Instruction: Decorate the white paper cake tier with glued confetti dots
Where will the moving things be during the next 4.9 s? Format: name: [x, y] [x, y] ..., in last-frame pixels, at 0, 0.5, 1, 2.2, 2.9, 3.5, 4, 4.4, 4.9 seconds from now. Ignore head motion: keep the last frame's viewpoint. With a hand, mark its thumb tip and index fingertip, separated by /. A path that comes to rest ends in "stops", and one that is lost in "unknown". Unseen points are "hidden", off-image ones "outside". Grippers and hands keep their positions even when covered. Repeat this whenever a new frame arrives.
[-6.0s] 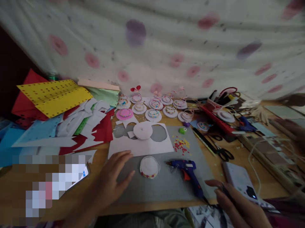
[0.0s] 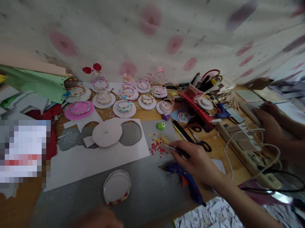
blue tweezers: [175, 149] [172, 160] outside outside outside outside outside outside outside
right hand: [173, 152]/[169, 149] [167, 161]/[162, 159] outside outside outside outside outside [180, 188]/[185, 182] [180, 178]/[190, 179]

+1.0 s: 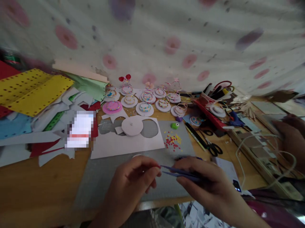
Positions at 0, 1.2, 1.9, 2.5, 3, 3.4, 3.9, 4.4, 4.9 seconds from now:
blue tweezers: [181, 174] [157, 191] [122, 194] [122, 208] [120, 202] [122, 185] [127, 186] [136, 191] [132, 193]
red confetti dot: [159, 167] [133, 182] [136, 181] [142, 190] [140, 182] [132, 173] [133, 175] [143, 179] [140, 179]
left hand: [158, 167]/[160, 168] [129, 185]/[131, 194] [125, 181]/[132, 187] [128, 205]/[135, 209] [128, 199]/[135, 192] [126, 183]/[126, 201] [128, 185]/[130, 199] [138, 195]/[135, 217] [135, 195]/[136, 220]
right hand: [176, 177]/[172, 177] [150, 191]/[151, 199] [143, 188]/[138, 191] [148, 189]/[142, 195] [142, 180]/[143, 190] [192, 166]/[196, 165] [190, 170]/[200, 173] [178, 177]/[186, 166] [179, 173]/[192, 173]

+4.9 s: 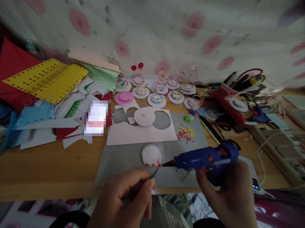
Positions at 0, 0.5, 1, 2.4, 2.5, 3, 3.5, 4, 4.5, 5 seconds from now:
blue hot glue gun: [210, 160] [206, 158] [203, 157] [211, 156] [204, 156] [203, 166] [205, 169] stops
blue tweezers: [152, 177] [151, 176] [150, 174] [147, 169] stops
red confetti dot: [159, 165] [158, 164] [157, 162] [155, 159] stops
left hand: [156, 179]/[157, 200] [154, 178]/[156, 198] [154, 175]/[155, 194] [153, 171]/[150, 187] [152, 170]/[149, 187] [151, 171]/[149, 186] [149, 172]/[150, 191] [149, 174]/[152, 194] [150, 174]/[146, 198] [150, 173]/[146, 197]
right hand: [197, 164]/[212, 164] [195, 164]/[207, 163] [194, 162]/[204, 166] [189, 159]/[195, 160] [186, 159]/[189, 160] [185, 170]/[184, 170] [189, 172]/[188, 177] [192, 174]/[197, 182] unknown

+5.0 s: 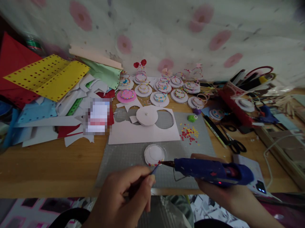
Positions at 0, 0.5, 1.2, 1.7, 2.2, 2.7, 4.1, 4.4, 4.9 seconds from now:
blue hot glue gun: [213, 172] [211, 170] [239, 151] [204, 166] [197, 157] [188, 168] stops
blue tweezers: [150, 173] [150, 172] [139, 164] [146, 166] stops
red confetti dot: [159, 163] [159, 161] [146, 155] [153, 157] [151, 157] [152, 157] stops
left hand: [155, 176]/[150, 202] [154, 175]/[151, 197] [141, 164]/[144, 174] [149, 168]/[148, 183] [146, 163]/[147, 171] [146, 164]/[147, 173] stops
right hand: [194, 173]/[206, 182] [193, 176]/[199, 181] [228, 169]/[211, 164] [190, 175]/[194, 182] [186, 163]/[192, 175] [181, 171]/[181, 176] [179, 174]/[180, 180] [178, 170]/[177, 175] unknown

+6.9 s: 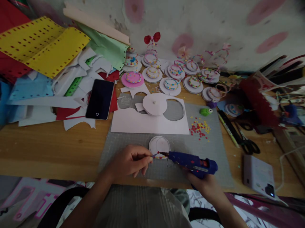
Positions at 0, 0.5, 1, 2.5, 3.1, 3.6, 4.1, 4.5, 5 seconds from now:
blue hot glue gun: [193, 163] [200, 164] [207, 165] [238, 184] [239, 192] [239, 190] [240, 188] [240, 187] [239, 164]
blue tweezers: [150, 156] [150, 155] [159, 158] [165, 164] [159, 173] [157, 171] [159, 170] [163, 171] [169, 164]
red confetti dot: [158, 152] [158, 152] [166, 151] [171, 155] [171, 158] [169, 155] [171, 158] [173, 160] [174, 156]
left hand: [151, 158]/[151, 165] [151, 158]/[151, 165] [163, 160]/[161, 167] [166, 166]/[169, 174] [163, 172]/[167, 169] [161, 171]/[167, 166] [164, 170]/[168, 188] [167, 172]/[165, 195] [172, 167]/[174, 175]

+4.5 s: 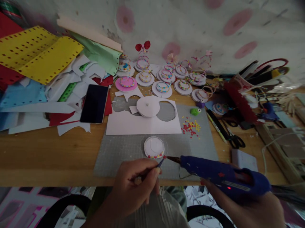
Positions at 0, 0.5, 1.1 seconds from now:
blue hot glue gun: [224, 176] [225, 157] [237, 172]
blue tweezers: [156, 167] [161, 161] [188, 168]
red confetti dot: [165, 157] [166, 153] [192, 158]
left hand: [159, 168]/[158, 190] [163, 162]/[167, 171] [190, 172]/[194, 180]
right hand: [205, 177]/[213, 173] [216, 158]/[220, 167] [224, 176]/[229, 176]

